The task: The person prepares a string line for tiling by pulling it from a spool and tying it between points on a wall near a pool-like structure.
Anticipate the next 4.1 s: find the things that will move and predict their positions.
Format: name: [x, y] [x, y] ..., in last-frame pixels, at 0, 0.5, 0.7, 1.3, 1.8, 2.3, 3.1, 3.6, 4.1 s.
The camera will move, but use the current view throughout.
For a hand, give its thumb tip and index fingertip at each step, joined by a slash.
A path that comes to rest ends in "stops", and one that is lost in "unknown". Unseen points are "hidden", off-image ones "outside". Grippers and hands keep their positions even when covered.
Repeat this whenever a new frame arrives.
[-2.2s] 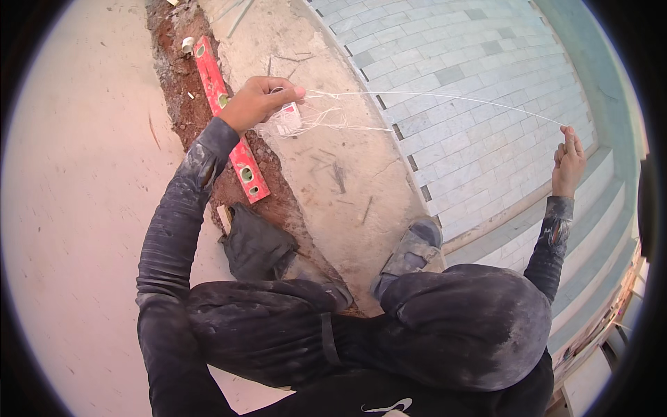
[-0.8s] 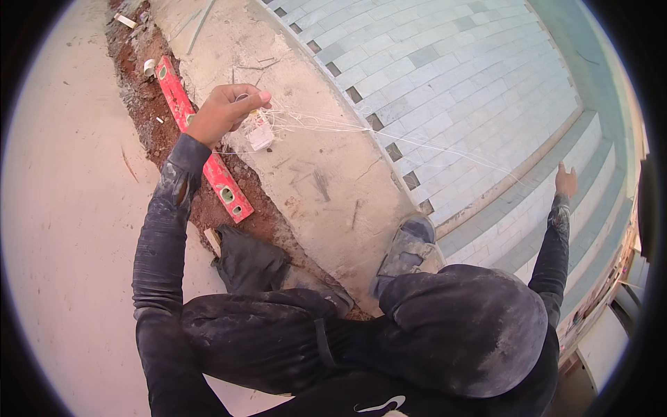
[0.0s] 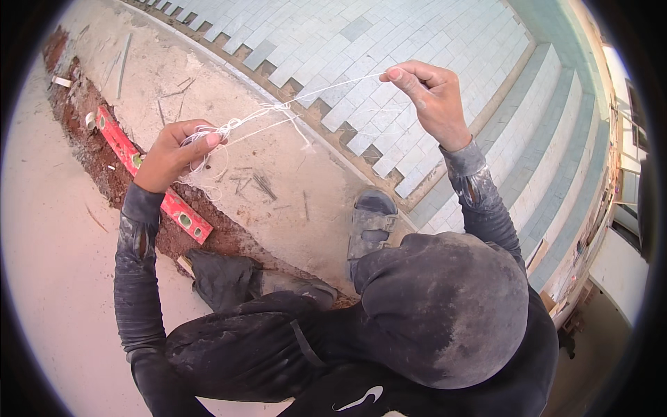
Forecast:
tangled white string: [266, 113] [232, 118] [239, 116] [244, 108] [159, 148] [138, 158] [192, 117] [196, 92] [227, 110]
left hand: [216, 138]/[219, 144] [203, 136]/[204, 134] [195, 136]/[198, 135] [174, 136]/[175, 140] [146, 141]/[146, 145] [111, 140]/[115, 144] [127, 75]/[131, 83] [169, 58]/[168, 73] [204, 96]/[214, 109]
right hand: [387, 74]/[381, 79] [415, 64]/[408, 72] [424, 61]/[417, 69] [460, 54]/[449, 60] [529, 87]/[522, 88] [535, 65]/[522, 57] [481, 269]/[473, 269] [382, 335]/[385, 335] [362, 121]/[362, 108]

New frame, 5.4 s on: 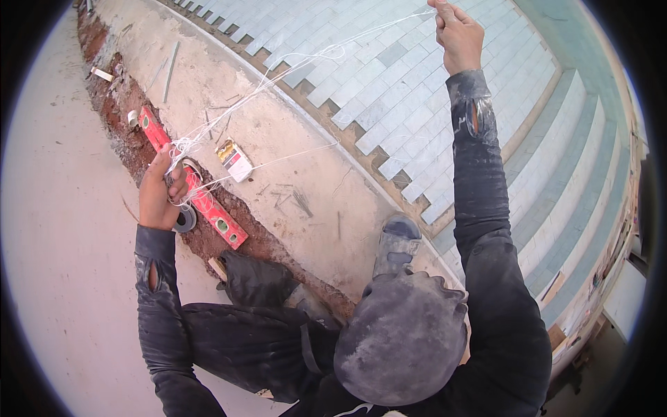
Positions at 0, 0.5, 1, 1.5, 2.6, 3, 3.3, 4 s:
tangled white string: [214, 125] [158, 158] [238, 133] [210, 99] [166, 153] [175, 172] [158, 169] [159, 90]
left hand: [164, 152]/[173, 149] [137, 157]/[142, 162] [75, 188]/[75, 203] [69, 204]/[69, 214] [82, 179]/[94, 170] [74, 192]/[84, 177] [41, 212]/[50, 186] [17, 193]/[22, 187]
right hand: outside/[426, 3] [280, 63]/[292, 34] [422, 110]/[415, 106] [484, 30]/[482, 38] [472, 17]/[471, 24] [454, 30]/[460, 31] [301, 101]/[293, 84] [361, 47]/[359, 48]

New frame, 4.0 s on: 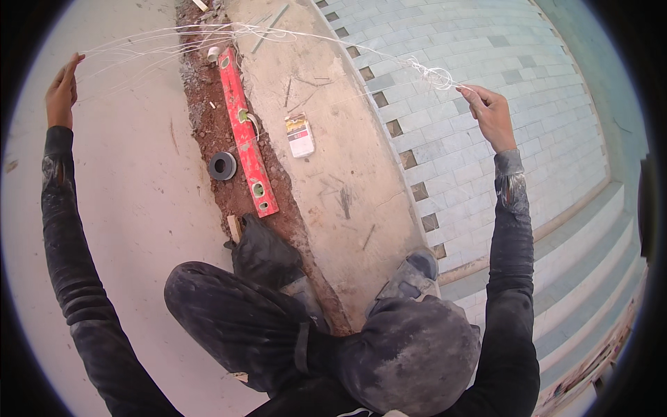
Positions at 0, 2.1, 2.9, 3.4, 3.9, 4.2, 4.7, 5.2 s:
tangled white string: [276, 34] [402, 88] [380, 80] [369, 60] [375, 64] [367, 67] [392, 55] [385, 68]
left hand: [75, 57]/[82, 55] outside [357, 45]/[356, 45] [341, 40]/[343, 46] [342, 35]/[340, 33] [340, 32]/[341, 32] [341, 45]/[344, 44] [391, 45]/[374, 29]
right hand: [463, 90]/[459, 89] [424, 94]/[424, 91] [407, 60]/[375, 39] [412, 44]/[409, 39] [411, 48]/[393, 38] [401, 52]/[391, 48] [431, 28]/[423, 25] [394, 39]/[386, 38]

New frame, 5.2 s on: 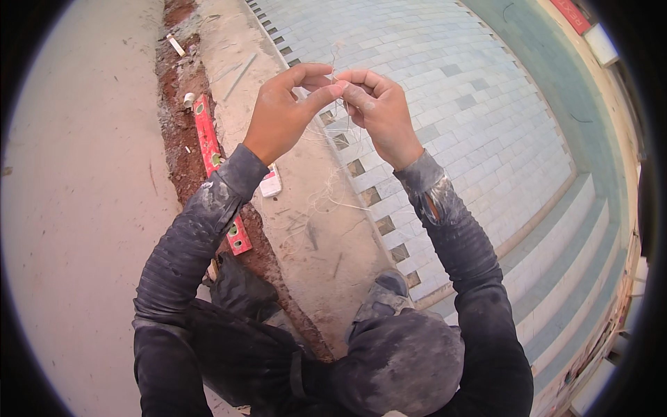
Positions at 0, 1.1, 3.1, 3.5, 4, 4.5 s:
tangled white string: [336, 109] [345, 103] [312, 116] [291, 134] [296, 152] [312, 167]
left hand: [339, 90]/[327, 76] [303, 71]/[309, 82] [182, 38]/[188, 28] [120, 59]/[125, 54] [131, 61]/[133, 58] [221, 88]/[210, 62]
right hand: [342, 84]/[336, 84] [392, 68]/[385, 65] [366, 94]/[368, 75] [356, 86]/[358, 69] [329, 177]/[331, 171] [337, 187]/[337, 185]

